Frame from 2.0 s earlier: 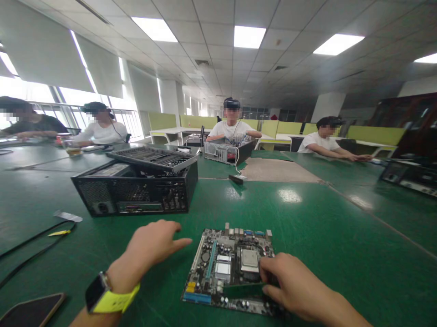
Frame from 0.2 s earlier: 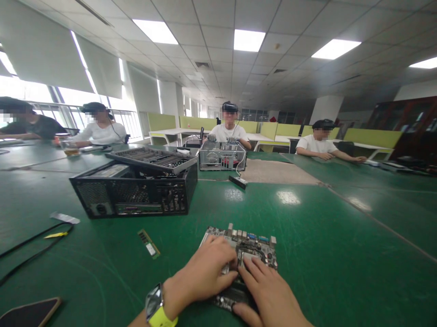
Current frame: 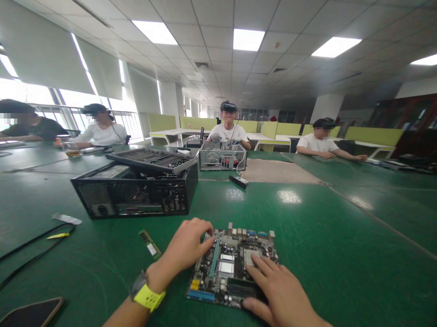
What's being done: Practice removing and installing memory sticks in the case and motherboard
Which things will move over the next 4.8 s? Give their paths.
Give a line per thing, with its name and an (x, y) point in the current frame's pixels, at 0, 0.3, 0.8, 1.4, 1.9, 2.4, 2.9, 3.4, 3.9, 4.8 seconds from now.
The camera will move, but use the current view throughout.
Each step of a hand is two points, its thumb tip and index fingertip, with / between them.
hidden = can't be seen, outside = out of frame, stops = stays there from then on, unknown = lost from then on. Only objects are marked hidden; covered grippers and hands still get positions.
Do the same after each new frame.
motherboard: (234, 269) (303, 226) (333, 229) (389, 235) (389, 235) (316, 260) (244, 285) (253, 285) (253, 285) (245, 283)
green memory stick: (242, 287) (312, 237) hidden hidden hidden hidden hidden hidden (209, 259) hidden
green memory stick: (150, 243) (165, 248) (192, 255) (229, 265) (231, 295) (230, 261) (241, 270) (258, 272) (267, 273) (269, 306)
left hand: (213, 239)/(212, 239) (170, 229)/(160, 228) (152, 240)/(153, 225) (220, 267)/(225, 263) (213, 298)/(219, 291) (220, 273)/(218, 273) (229, 280)/(225, 280) (241, 314)/(243, 291) (216, 236)/(213, 241) (262, 325)/(259, 311)
right hand: (244, 307)/(245, 269) (313, 243)/(316, 235) unknown

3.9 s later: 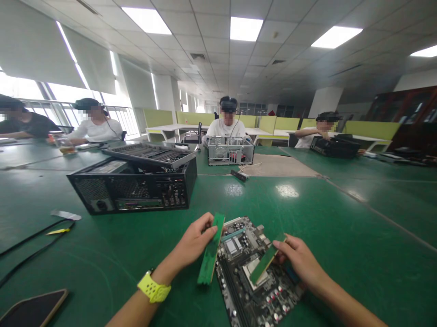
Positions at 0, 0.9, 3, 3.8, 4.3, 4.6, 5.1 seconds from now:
motherboard: (254, 272) (246, 271) (145, 239) (146, 237) (167, 240) (176, 242) (248, 244)
green memory stick: (211, 249) hidden (267, 260) (268, 266) (292, 248) (300, 246) (289, 235)
green memory stick: (268, 260) (270, 289) hidden (266, 276) (300, 251) (311, 248) (299, 239)
left hand: (217, 227)/(214, 232) (262, 308)/(259, 295) (165, 243)/(174, 238) (263, 260)/(254, 262) unknown
right hand: (274, 239)/(277, 252) (293, 284)/(291, 284) (270, 276)/(258, 274) (263, 291)/(252, 272) (289, 234)/(283, 236) (291, 233)/(293, 243) (286, 244)/(282, 242)

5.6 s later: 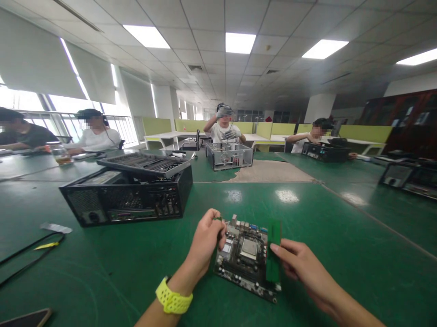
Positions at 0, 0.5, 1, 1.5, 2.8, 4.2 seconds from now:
motherboard: (244, 257) (244, 257) (244, 257) (244, 257) (244, 257) (273, 248)
green memory stick: (274, 251) (251, 257) (248, 272) (249, 270) (248, 270) hidden
left hand: (228, 223)/(225, 224) (236, 260)/(236, 259) (232, 266)/(236, 263) (233, 267)/(235, 264) (226, 261)/(230, 259) (251, 248)/(241, 251)
right hand: (271, 246)/(269, 256) (263, 261)/(262, 263) (261, 282)/(258, 280) (264, 282)/(258, 276) (267, 283)/(262, 280) (284, 310)/(272, 275)

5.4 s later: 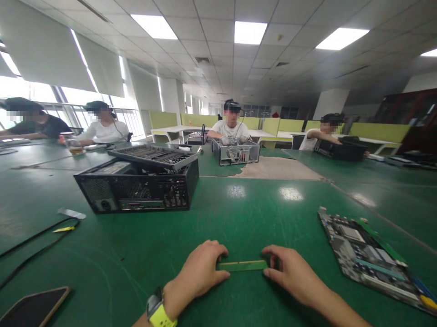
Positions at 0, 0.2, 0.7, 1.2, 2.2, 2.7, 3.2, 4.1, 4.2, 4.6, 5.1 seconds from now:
green memory stick: (242, 266) (242, 266) (242, 263) (245, 286) (249, 258) (240, 260) (246, 263) (245, 245) (238, 249) (235, 259) (221, 234)
left hand: (228, 272)/(227, 259) (226, 271)/(226, 265) (240, 255)/(235, 252) unknown
right hand: (267, 272)/(262, 256) (267, 271)/(261, 258) (258, 283)/(252, 257) (253, 326)/(242, 284) (258, 284)/(254, 268) (260, 269)/(258, 267) (257, 276)/(254, 257) (269, 259)/(263, 252) (269, 261)/(262, 254) stops

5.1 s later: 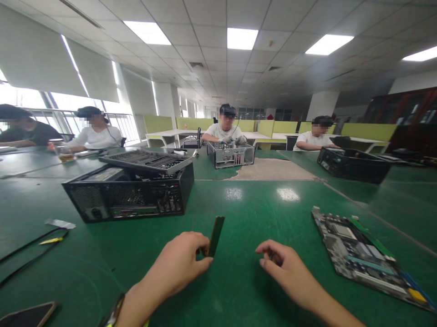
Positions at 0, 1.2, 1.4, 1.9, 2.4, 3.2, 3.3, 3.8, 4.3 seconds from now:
green memory stick: (215, 239) (238, 247) (226, 222) (222, 247) (234, 243) (226, 253) (220, 242) (208, 249) (240, 263)
left hand: (207, 261)/(207, 263) (223, 263)/(222, 268) (217, 236)/(215, 240) (222, 240)/(220, 245) (224, 262)/(222, 263) (224, 266)/(222, 270) (218, 260)/(216, 265) (216, 236)/(211, 241) (225, 269)/(226, 268)
right hand: (262, 262)/(256, 259) (261, 260)/(258, 260) (263, 254)/(259, 252) (262, 254)/(258, 252) (262, 252)/(260, 250) (263, 254)/(260, 251) (262, 253)/(260, 252) (261, 256)/(258, 255) (262, 255)/(259, 256)

